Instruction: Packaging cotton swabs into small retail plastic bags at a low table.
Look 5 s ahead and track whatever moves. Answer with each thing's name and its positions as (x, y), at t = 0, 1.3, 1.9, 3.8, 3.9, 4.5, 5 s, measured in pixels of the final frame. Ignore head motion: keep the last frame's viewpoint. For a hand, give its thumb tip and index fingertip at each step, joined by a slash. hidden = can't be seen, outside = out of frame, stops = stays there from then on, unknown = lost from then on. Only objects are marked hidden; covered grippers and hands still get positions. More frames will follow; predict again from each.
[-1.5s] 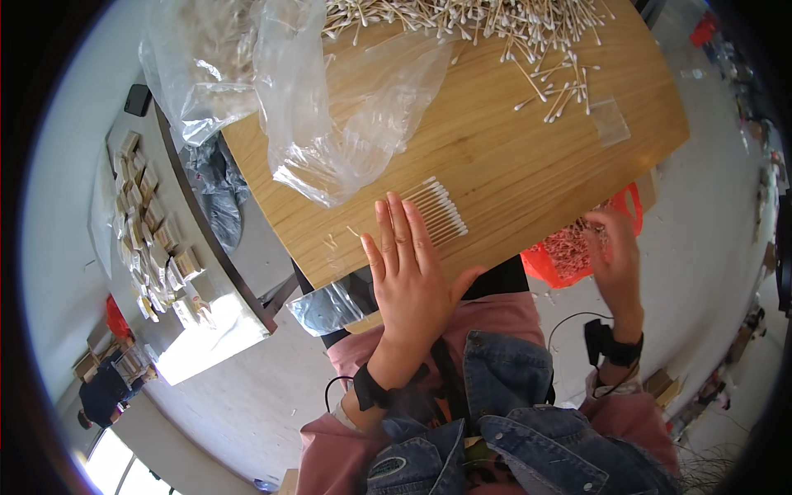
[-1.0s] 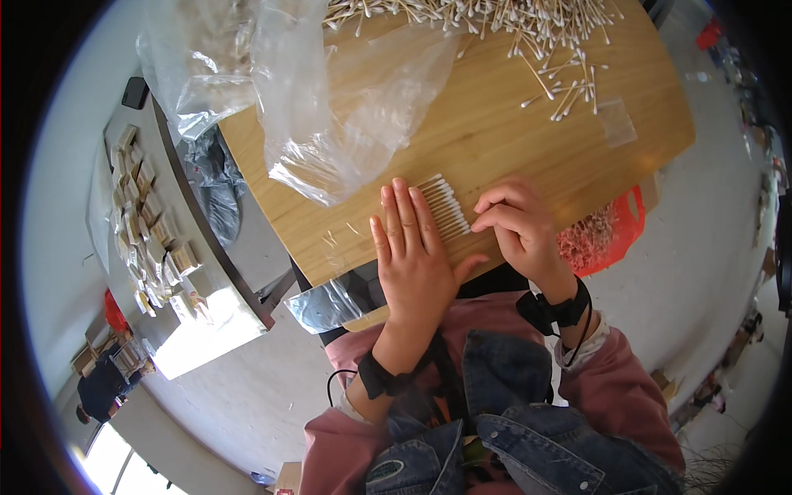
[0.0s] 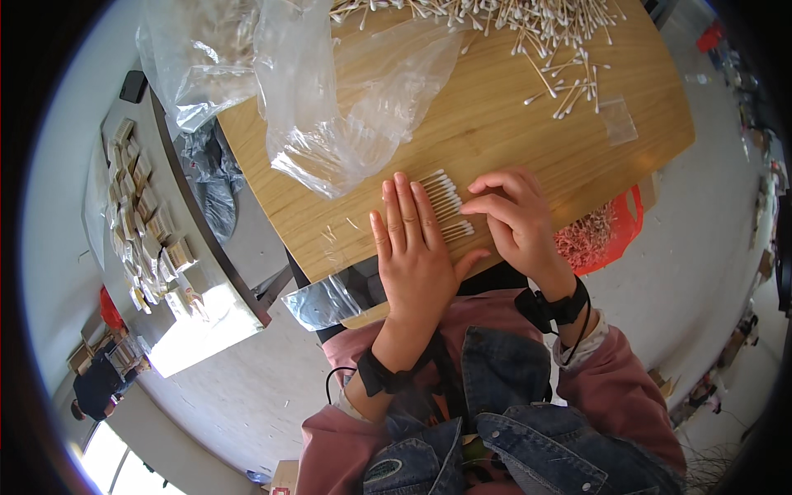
aligned row of cotton swabs: (441, 209) (442, 208) hidden (416, 241) (415, 243) (383, 259) (377, 260)
pair of cotton swabs: hidden hidden (432, 179) (468, 148) stops
right hand: (487, 208)/(474, 209) (482, 192)/(465, 189) (478, 185)/(466, 184) (419, 204)/(403, 155) (418, 204)/(403, 155) (381, 222)/(355, 184) (366, 228)/(350, 188)

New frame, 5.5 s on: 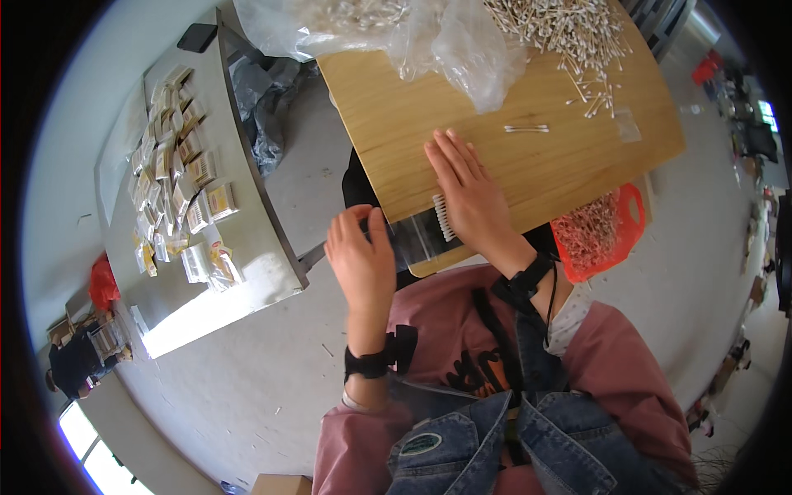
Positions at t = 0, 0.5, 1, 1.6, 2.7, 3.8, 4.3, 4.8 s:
aligned row of cotton swabs: (445, 215) (440, 223) (435, 225) (433, 233) (421, 241) stops
yellow label card: hidden hidden hidden hidden hidden (229, 242) (203, 253) (355, 263)
left hand: (383, 215)/(364, 204) (427, 258)/(410, 212) (428, 257)/(417, 213) (425, 256)/(417, 214) (430, 253)/(417, 215) (237, 247)/(217, 241) (216, 243)/(212, 244) (337, 262)/(332, 252)
right hand: (448, 184)/(434, 142) (447, 187)/(430, 148) (440, 192)/(426, 152) (438, 203)/(424, 163) (427, 211)/(411, 168) (501, 215)/(492, 185) (490, 220)/(481, 195) (450, 268)/(442, 228)

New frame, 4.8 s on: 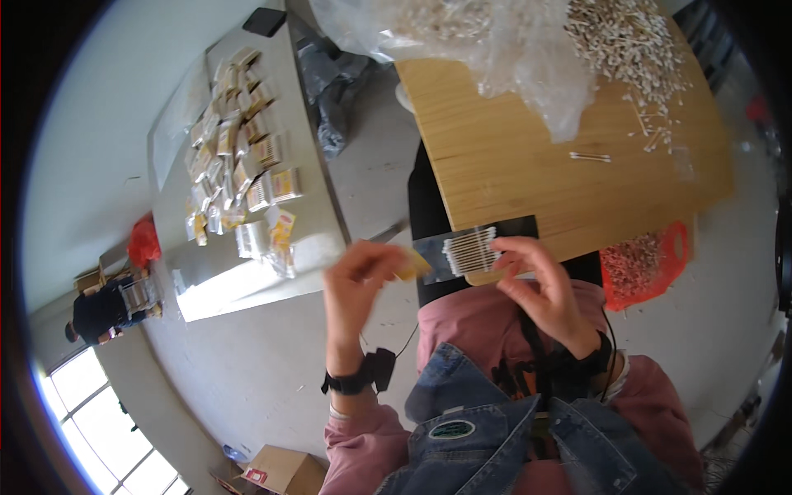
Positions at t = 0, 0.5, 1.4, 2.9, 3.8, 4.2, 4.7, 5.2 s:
yellow label card: (412, 265) (511, 310) (495, 246) (471, 254) stops
left hand: (395, 262)/(391, 252) (508, 320)/(495, 308) (469, 243)/(455, 239) (435, 241)/(443, 246) (425, 246)/(441, 244) (429, 246)/(441, 239) (442, 257)/(445, 250) (442, 246)/(442, 243)
right hand: (501, 281)/(499, 243) (522, 301)/(525, 295) (502, 240)/(515, 240) (485, 254)/(494, 252) (525, 237)/(510, 203) (514, 243)/(503, 201) (499, 239)/(507, 197) (494, 238)/(498, 198)

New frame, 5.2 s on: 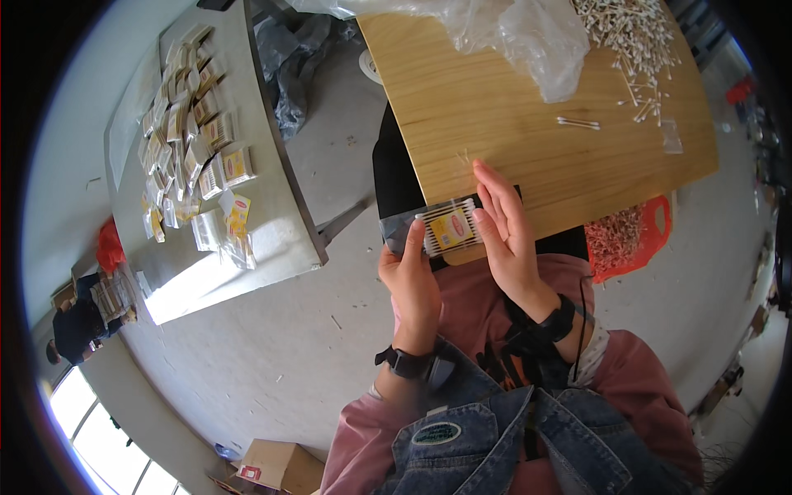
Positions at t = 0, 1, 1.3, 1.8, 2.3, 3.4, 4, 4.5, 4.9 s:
pair of cotton swabs: (578, 123) (578, 123) (578, 123) (578, 123) (578, 123) (578, 123) (578, 123) (578, 123) (558, 141)
left hand: (414, 223)/(414, 219) (403, 216)/(412, 217) (407, 252)/(416, 249) (418, 254)/(419, 259) (433, 247)/(396, 203) (442, 232)/(417, 191) (402, 196)/(402, 221) (433, 221)/(425, 206) (550, 169)/(560, 145)
right hand: (474, 213)/(478, 167) (491, 213)/(478, 167) (497, 214)/(484, 168) (491, 221)/(478, 168) (534, 209)/(513, 165) (477, 207)/(484, 162) (484, 215)/(470, 170) (582, 168)/(592, 135) (570, 148)/(569, 137)

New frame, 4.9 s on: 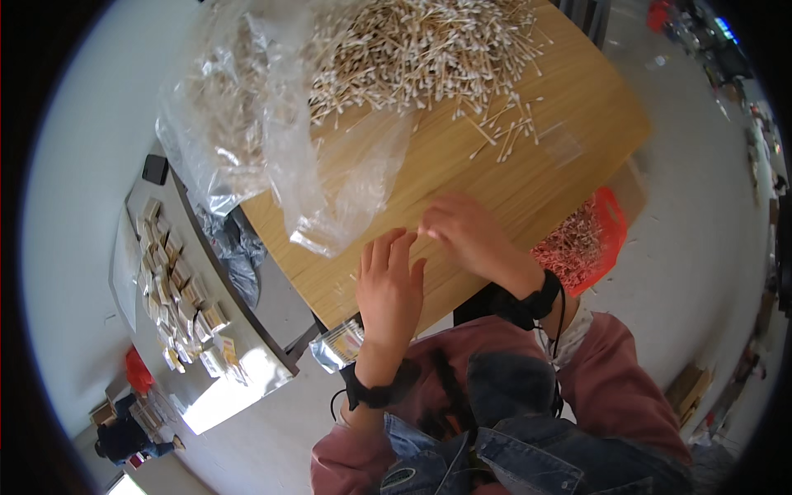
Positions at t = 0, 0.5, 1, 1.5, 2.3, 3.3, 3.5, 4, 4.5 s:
pair of cotton swabs: (420, 233) (436, 245) (432, 260) (411, 248) hidden hidden hidden hidden hidden
loose bunch of cotton swabs: (501, 130) (503, 133) (438, 195) (432, 208) (419, 224) (429, 228) (430, 228) (415, 236) (410, 245)
left hand: (419, 262)/(416, 241) (427, 255)/(424, 251) (425, 267)/(420, 265) (414, 248)/(390, 217) (405, 252)/(401, 230) unknown
right hand: (443, 226)/(433, 220) (524, 124)/(500, 106) (461, 186)/(449, 176) (479, 228)/(478, 189) (449, 216)/(434, 205) (614, 223)/(613, 219) (589, 205)/(590, 198) (436, 201)/(430, 200) (433, 234)/(435, 227)

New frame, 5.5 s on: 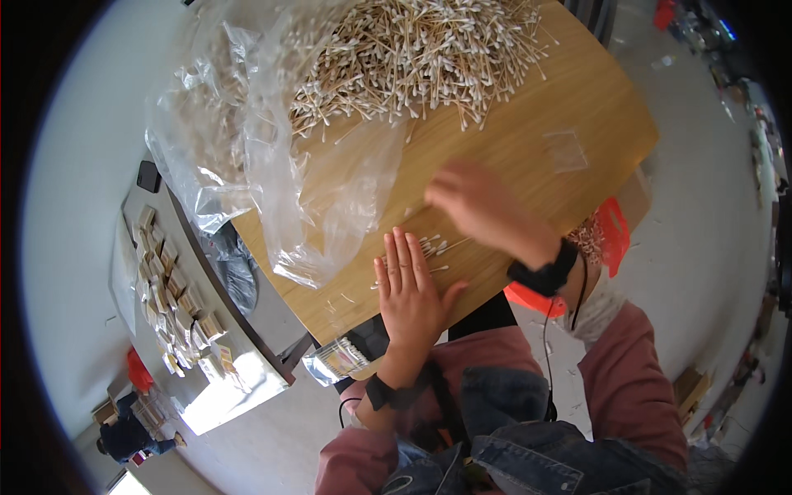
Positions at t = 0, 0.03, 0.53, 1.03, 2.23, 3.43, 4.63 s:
small bunch of cotton swabs: hidden hidden (476, 106) (425, 210) (421, 211) (413, 222) (399, 248)
left hand: (468, 279)/(410, 232) (468, 279)/(410, 232) (465, 278)/(411, 232) (465, 276)/(409, 232) (389, 217)/(377, 217) (458, 254)/(384, 211) (392, 292)/(384, 284)
right hand: (447, 184)/(448, 183) (439, 205)/(443, 204) (466, 121)/(478, 112) (450, 212)/(447, 209) (453, 203)/(451, 199) (478, 223)/(477, 217) (465, 252)/(462, 234)

